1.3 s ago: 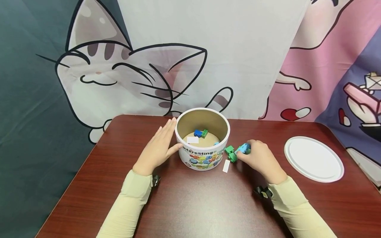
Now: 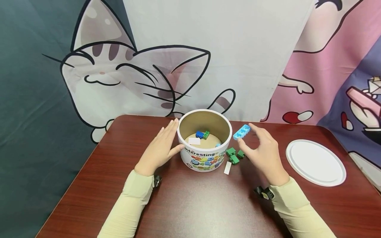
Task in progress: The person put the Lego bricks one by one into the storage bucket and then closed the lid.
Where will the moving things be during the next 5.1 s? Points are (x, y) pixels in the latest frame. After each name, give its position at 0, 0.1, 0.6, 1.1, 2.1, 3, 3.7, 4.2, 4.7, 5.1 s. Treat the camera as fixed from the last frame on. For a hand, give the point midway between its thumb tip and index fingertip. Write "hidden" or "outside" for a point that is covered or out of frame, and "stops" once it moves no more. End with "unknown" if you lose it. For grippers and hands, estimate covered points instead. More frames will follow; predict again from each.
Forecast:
long light blue brick: (242, 132) (241, 131) (226, 127) (214, 123) (210, 143) stops
small green brick: hidden hidden (251, 155) (251, 155) (251, 155) (251, 155) (250, 154) (250, 154) (250, 147) (248, 139)
right hand: (244, 132) (243, 131) (229, 127) (216, 122) (223, 121) (246, 143) (251, 159) (252, 159) (251, 150) (250, 140)

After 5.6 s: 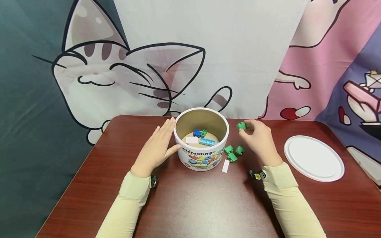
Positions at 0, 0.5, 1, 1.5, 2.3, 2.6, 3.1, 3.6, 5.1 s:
small green brick: (241, 126) (236, 122) (219, 124) (210, 119) (209, 138) stops
right hand: (243, 126) (237, 122) (220, 125) (211, 120) (218, 120) (227, 121) (235, 129) (239, 145) (239, 151)

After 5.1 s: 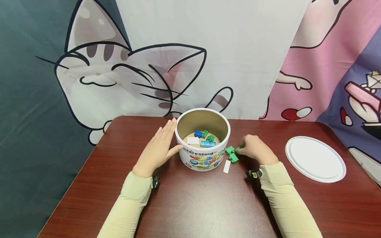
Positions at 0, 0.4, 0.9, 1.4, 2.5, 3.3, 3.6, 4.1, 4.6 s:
small green brick: (239, 149) (240, 147) (240, 138) (239, 126) (214, 128) hidden hidden hidden hidden
right hand: (240, 152) (240, 151) (241, 141) (239, 128) (216, 129) (216, 121) (228, 120) (235, 138) (232, 158)

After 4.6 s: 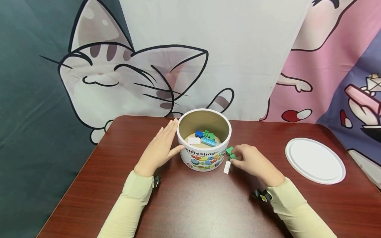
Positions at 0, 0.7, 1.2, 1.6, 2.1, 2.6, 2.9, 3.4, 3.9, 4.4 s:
narrow white brick: (227, 167) (227, 167) (226, 166) (227, 157) (235, 143) (238, 133) (227, 131) (215, 127) (208, 143) (208, 143)
right hand: (232, 159) (229, 171) (229, 170) (229, 159) (236, 146) (239, 135) (228, 133) (215, 129) (218, 126) (232, 124)

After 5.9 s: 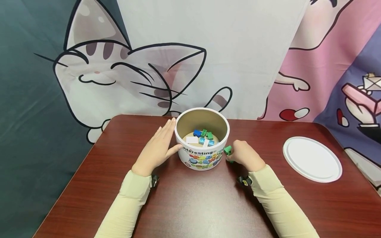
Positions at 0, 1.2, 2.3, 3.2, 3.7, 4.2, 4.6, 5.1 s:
small green brick: (231, 160) (232, 151) (236, 122) (208, 123) (185, 137) stops
right hand: (234, 158) (234, 154) (237, 123) (207, 123) (205, 121) (228, 116) (234, 125) (230, 142)

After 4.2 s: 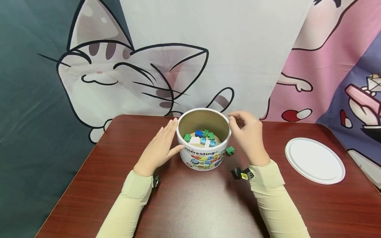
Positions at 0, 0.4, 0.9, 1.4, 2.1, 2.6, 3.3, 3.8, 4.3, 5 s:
small green brick: (230, 151) (230, 151) (230, 151) (229, 150) (229, 150) (232, 141) (236, 127) (236, 120) (221, 121) (200, 132)
right hand: (230, 116) (236, 126) (232, 143) (231, 154) (232, 152) (234, 143) (237, 128) (237, 120) (222, 121) (200, 131)

